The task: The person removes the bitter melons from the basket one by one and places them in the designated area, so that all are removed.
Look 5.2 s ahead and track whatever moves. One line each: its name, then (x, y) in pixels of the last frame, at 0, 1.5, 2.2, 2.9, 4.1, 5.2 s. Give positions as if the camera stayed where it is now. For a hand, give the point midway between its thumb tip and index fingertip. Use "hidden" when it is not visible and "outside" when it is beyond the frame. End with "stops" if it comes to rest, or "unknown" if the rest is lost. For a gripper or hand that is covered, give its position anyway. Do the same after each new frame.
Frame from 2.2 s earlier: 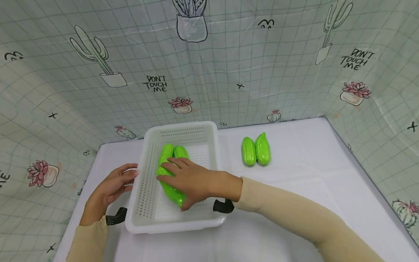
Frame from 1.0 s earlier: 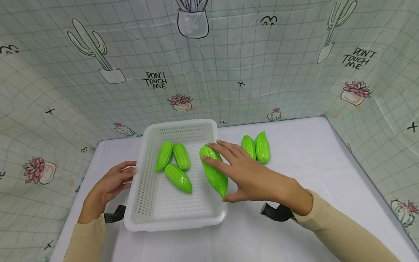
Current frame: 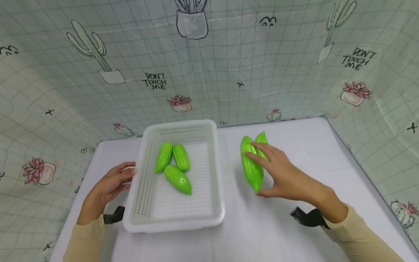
green bitter melon: (252, 166) (282, 153) (279, 150) (277, 149) stops
right hand: (252, 173) (279, 158) (276, 153) (276, 150) (258, 148) (218, 160)

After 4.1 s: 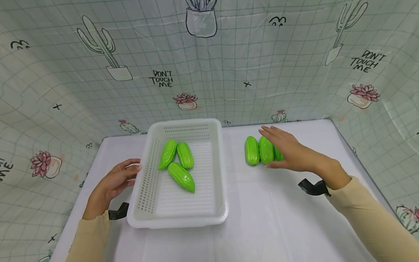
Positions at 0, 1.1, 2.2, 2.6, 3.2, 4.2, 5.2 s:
right hand: (263, 148) (223, 159) (190, 166) (182, 168) (177, 174) (180, 179) (183, 182)

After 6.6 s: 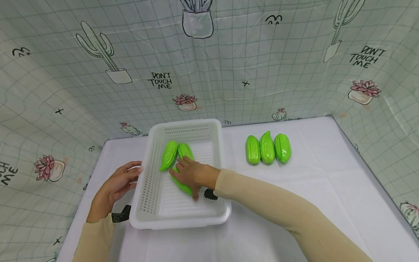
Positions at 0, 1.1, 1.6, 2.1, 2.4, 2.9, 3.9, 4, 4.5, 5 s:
green bitter melon: (183, 182) (187, 171) (203, 161) (221, 159) (235, 160) (251, 167) (259, 181) stops
right hand: (184, 185) (189, 173) (203, 165) (221, 163) (234, 163) (250, 168) (258, 183) stops

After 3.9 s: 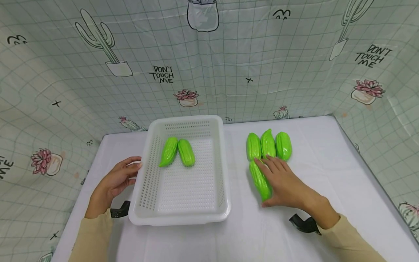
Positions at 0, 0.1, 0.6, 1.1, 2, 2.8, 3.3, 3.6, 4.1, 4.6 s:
right hand: (259, 182) (259, 183) (259, 185) (258, 184) (257, 182) (257, 181) (259, 181) (261, 179) (259, 170) (250, 162)

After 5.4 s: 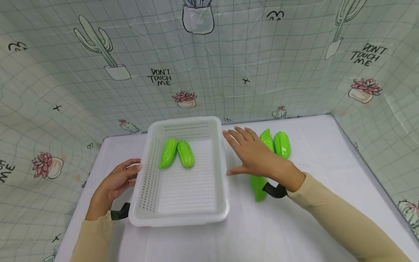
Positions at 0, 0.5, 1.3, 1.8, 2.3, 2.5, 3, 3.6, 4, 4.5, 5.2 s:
right hand: (227, 153) (212, 152) (195, 151) (189, 152) (185, 153) (185, 154) (186, 155) (186, 158) (187, 160) (185, 162) (193, 156)

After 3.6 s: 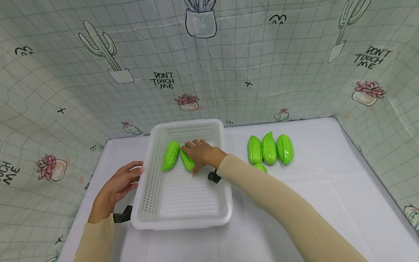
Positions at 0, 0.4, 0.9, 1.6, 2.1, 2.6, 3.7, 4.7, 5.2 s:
green bitter melon: (188, 159) (188, 161) (186, 164) (194, 156) (210, 156) (229, 155) (275, 165) (282, 185) (280, 186)
right hand: (188, 160) (189, 162) (187, 165) (195, 159) (209, 160) (229, 158) (274, 168) (280, 187) (278, 188)

